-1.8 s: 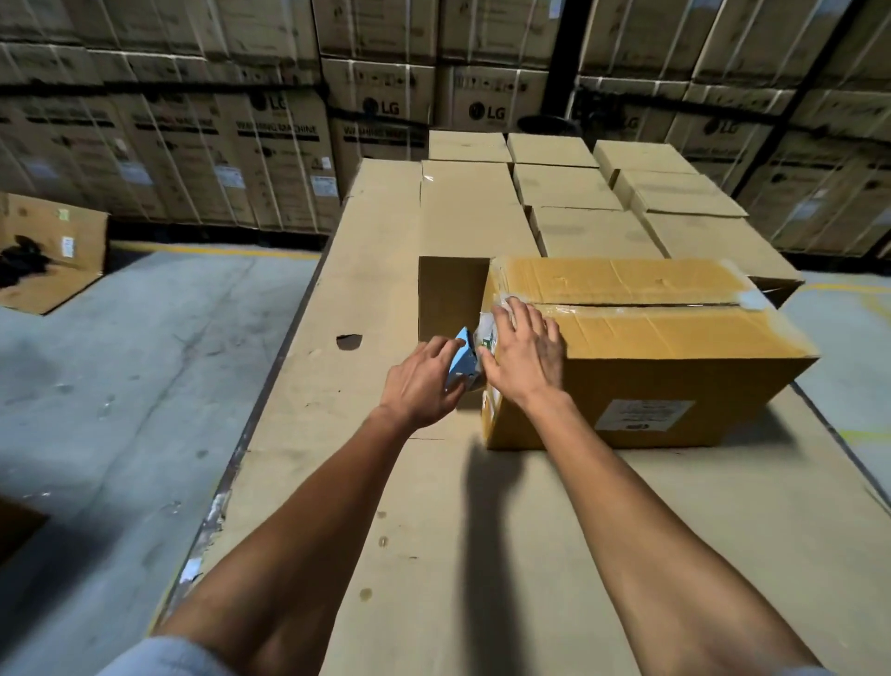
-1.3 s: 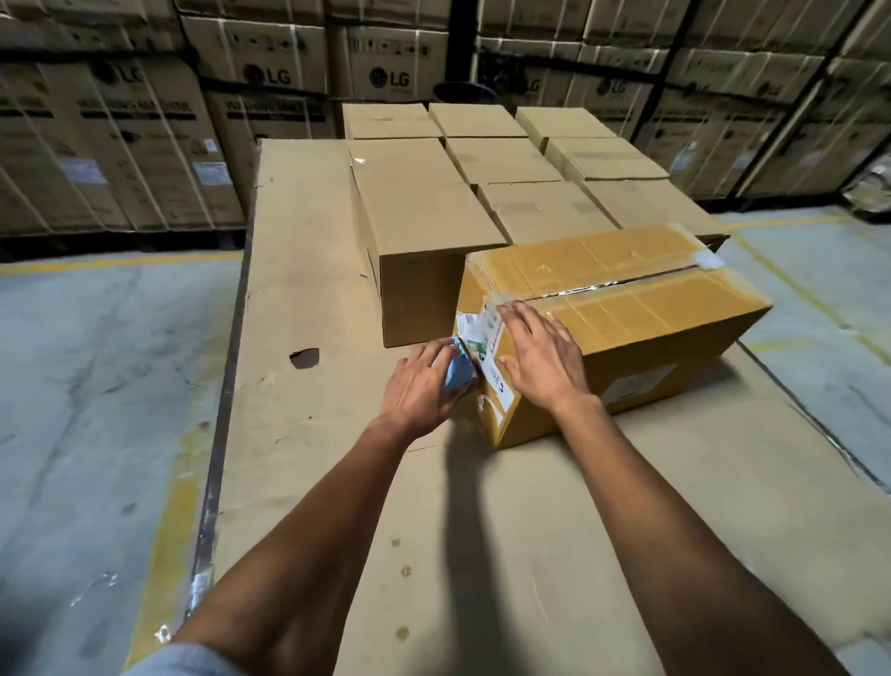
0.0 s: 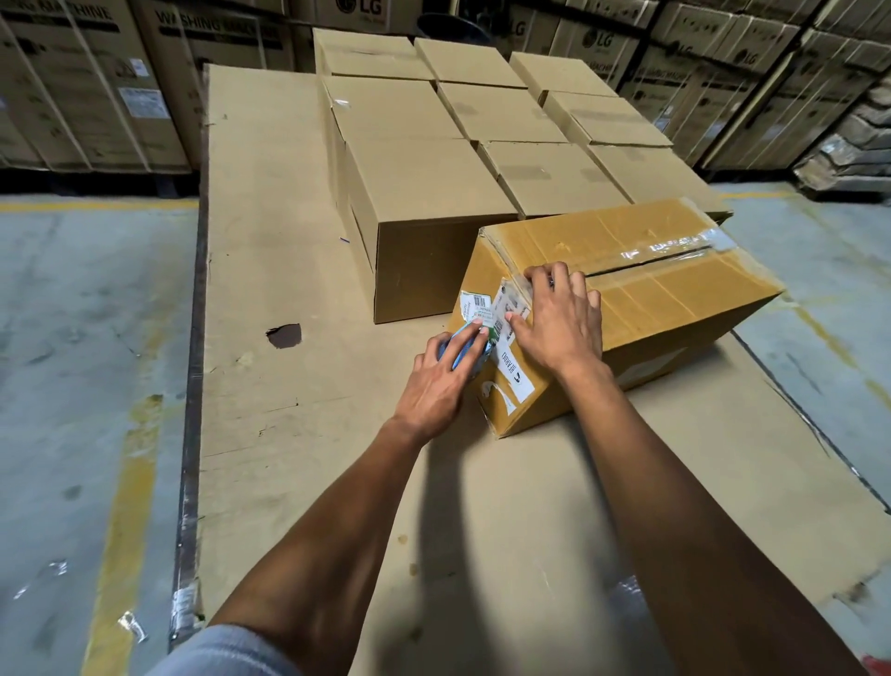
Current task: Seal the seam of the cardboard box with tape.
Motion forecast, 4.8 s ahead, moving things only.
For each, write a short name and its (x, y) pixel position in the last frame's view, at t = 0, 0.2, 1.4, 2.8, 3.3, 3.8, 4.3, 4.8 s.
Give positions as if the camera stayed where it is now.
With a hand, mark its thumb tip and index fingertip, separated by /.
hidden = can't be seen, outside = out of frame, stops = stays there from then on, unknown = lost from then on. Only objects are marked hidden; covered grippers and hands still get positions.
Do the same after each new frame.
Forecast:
blue tape dispenser with clear tape roll: (464, 350) (461, 348) (469, 350) (465, 408) (468, 359) (459, 370) (482, 375) (513, 404)
left hand: (455, 381)/(479, 329) (451, 379)/(479, 331) (478, 364)/(489, 331) (466, 418)/(477, 389) (467, 378)/(484, 339) (449, 382)/(458, 347) (454, 390)/(475, 338) (506, 427)/(506, 335)
right hand: (508, 314)/(531, 276) (509, 316)/(537, 278) (507, 312)/(534, 271) (502, 347)/(539, 261) (503, 343)/(539, 262) (495, 369)/(476, 307) (480, 365)/(467, 319) (498, 319)/(485, 313)

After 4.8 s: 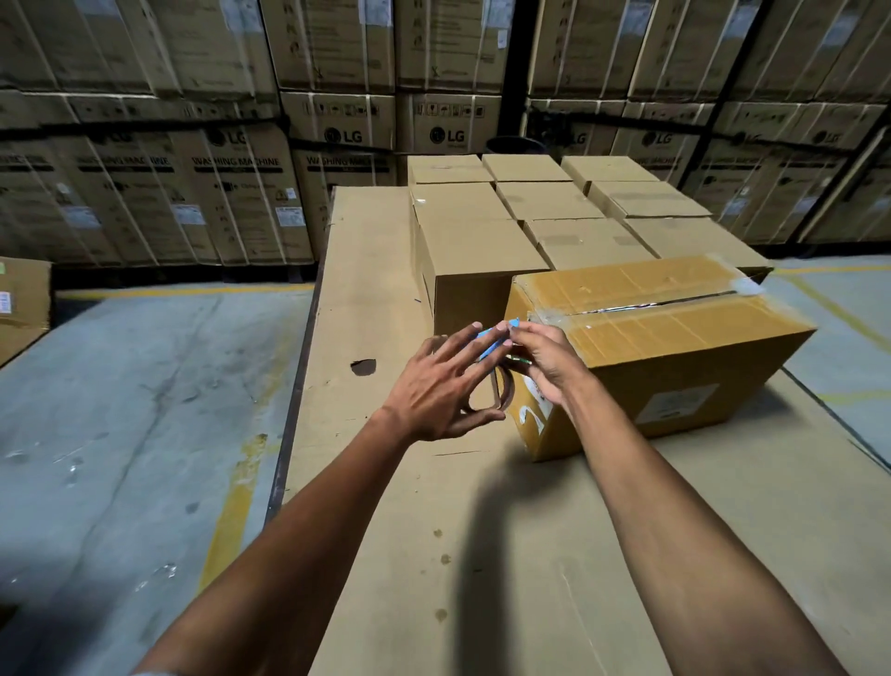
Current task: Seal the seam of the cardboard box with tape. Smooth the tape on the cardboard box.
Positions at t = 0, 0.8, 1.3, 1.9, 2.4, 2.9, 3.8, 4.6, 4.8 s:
blue tape dispenser with clear tape roll: (490, 365) (481, 365) (472, 384) (459, 395) (440, 434) (429, 448) (413, 447) stops
left hand: (505, 408)/(505, 337) (475, 416)/(499, 362) (461, 433)/(488, 371) (446, 430)/(469, 373) (413, 452)/(434, 414) (423, 454)/(429, 415) (534, 363)/(526, 331) (550, 334)/(526, 329) (554, 325)/(536, 310)
right hand: (505, 330)/(496, 327) (503, 319)/(493, 334) (477, 344)/(476, 355) (485, 381)/(482, 372) (464, 425)/(471, 425) (475, 452)/(461, 453) (552, 317)/(550, 298) (552, 321)/(551, 293) (550, 327)/(543, 302)

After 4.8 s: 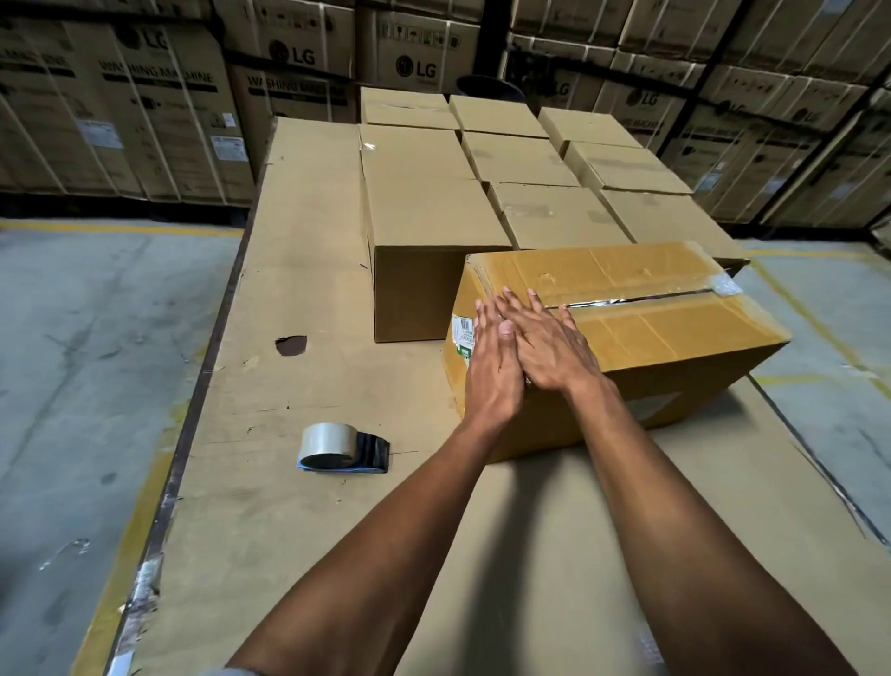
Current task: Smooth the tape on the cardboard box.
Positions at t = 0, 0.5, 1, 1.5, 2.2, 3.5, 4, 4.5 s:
left hand: (508, 324)/(490, 301) (499, 326)/(480, 305) (494, 336)/(476, 304) (485, 312)/(453, 315) (489, 308)/(474, 298) (496, 333)/(480, 308) (493, 333)/(466, 318) (496, 334)/(476, 334)
right hand: (503, 324)/(499, 292) (511, 323)/(501, 291) (512, 325)/(499, 289) (503, 303)/(547, 277) (505, 305)/(539, 275) unknown

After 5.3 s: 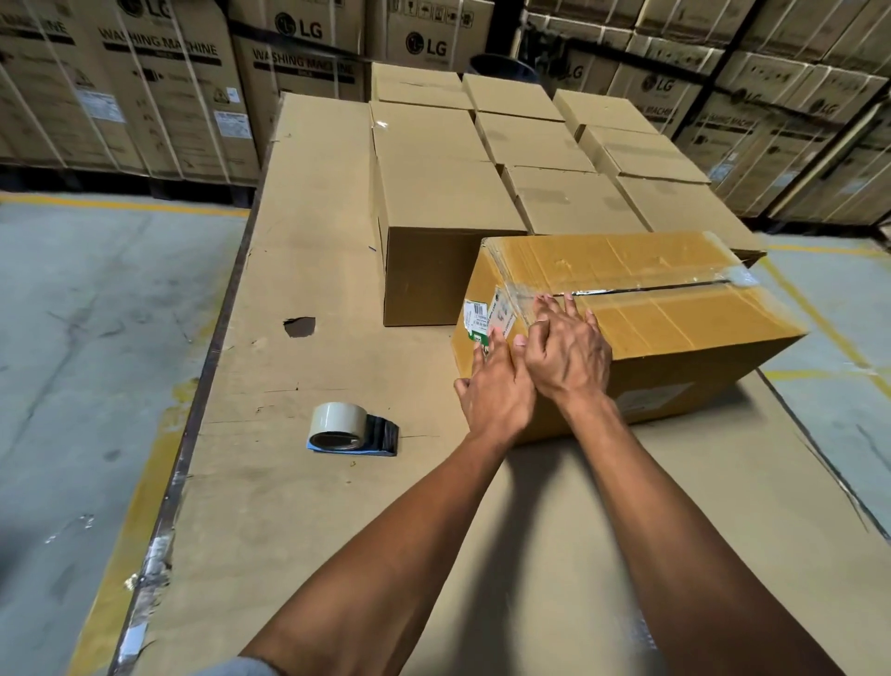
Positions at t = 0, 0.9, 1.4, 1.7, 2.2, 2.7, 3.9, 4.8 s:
left hand: (520, 341)/(496, 326) (513, 349)/(486, 349) (526, 324)/(502, 295) (525, 328)/(495, 312) (526, 321)/(506, 288) (525, 320)/(497, 290) (520, 314)/(495, 293) (364, 418)/(362, 381)
right hand: (539, 322)/(541, 306) (541, 320)/(556, 300) (538, 315)/(527, 282) (540, 318)/(540, 281) (537, 316)/(527, 276) (541, 316)/(530, 273) (536, 312)/(531, 276) (411, 407)/(410, 390)

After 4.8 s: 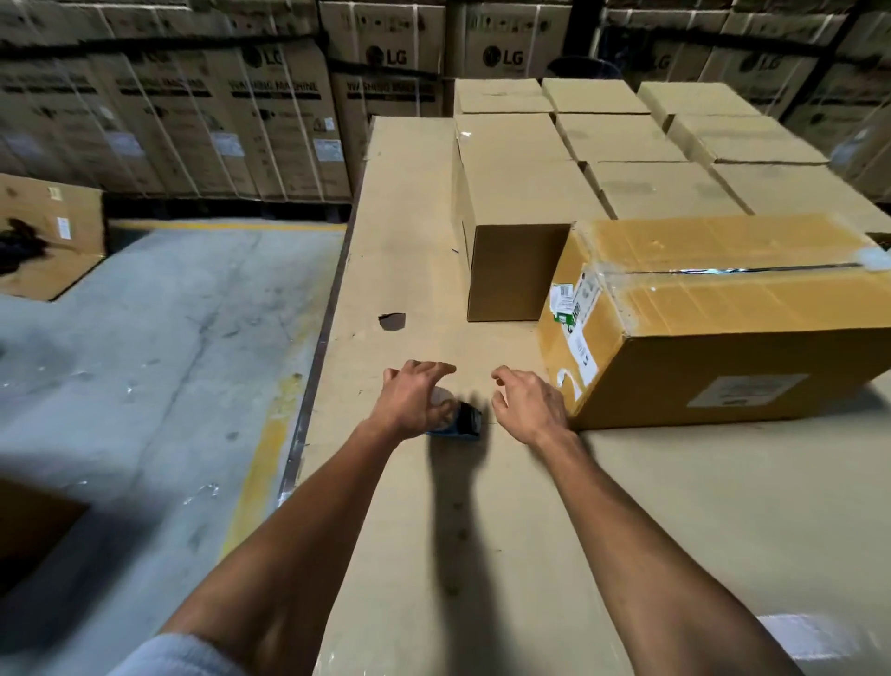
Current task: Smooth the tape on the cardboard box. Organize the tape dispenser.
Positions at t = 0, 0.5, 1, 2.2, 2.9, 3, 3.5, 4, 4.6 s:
blue tape dispenser with clear tape roll: (452, 415) (450, 418) (451, 416) (454, 389) (458, 381) (462, 380) (466, 369) (470, 363) (472, 363)
left hand: (453, 401)/(451, 368) (438, 434)/(452, 384) (443, 426)/(449, 392) (447, 421)/(446, 377) (447, 411)/(460, 368) (447, 423)/(465, 373) (448, 408)/(465, 370) (450, 412)/(471, 366) (451, 407)/(472, 364)
right hand: (498, 392)/(496, 377) (483, 416)/(477, 415) (477, 418)/(477, 406) (479, 373)/(474, 377) (485, 368)/(481, 372) (487, 365)/(486, 370) (498, 349)/(496, 352) (501, 343)/(506, 347) (515, 340)/(516, 341)

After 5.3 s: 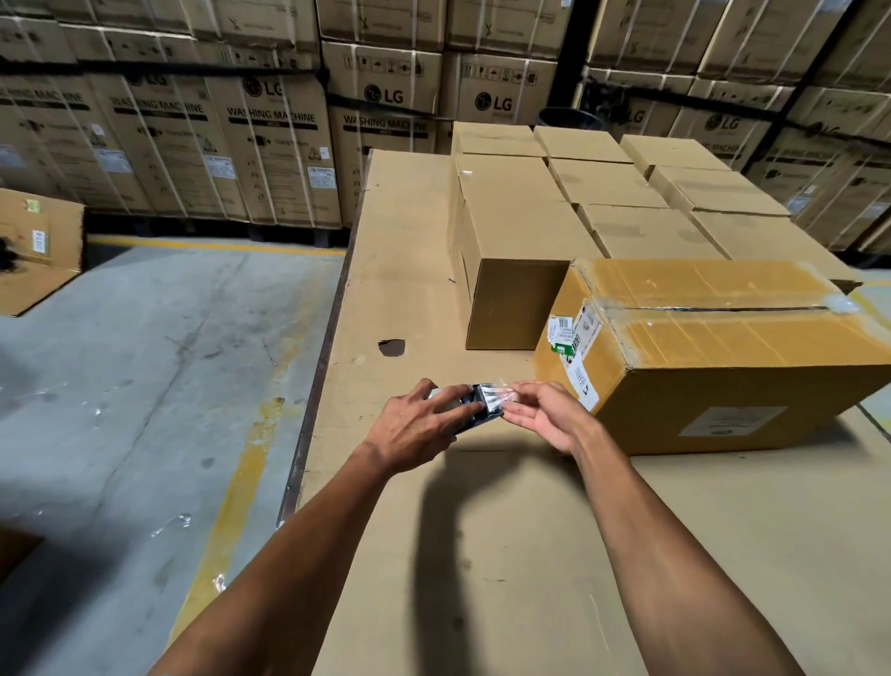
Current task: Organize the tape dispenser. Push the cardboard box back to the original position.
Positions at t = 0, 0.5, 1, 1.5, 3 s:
blue tape dispenser with clear tape roll: (471, 406) (458, 405) (468, 395) (475, 396) (566, 424)
yellow-brown cardboard box with labels: (711, 355) (711, 355) (711, 355) (711, 355) (673, 352)
left hand: (451, 433)/(476, 399) (445, 421)/(468, 397) (459, 404)/(475, 390) (462, 399)/(478, 385) (673, 388)/(697, 338)
right hand: (515, 394)/(508, 391) (488, 398)/(487, 397) (501, 399)/(497, 397) (513, 378)/(506, 384) (778, 386)/(784, 342)

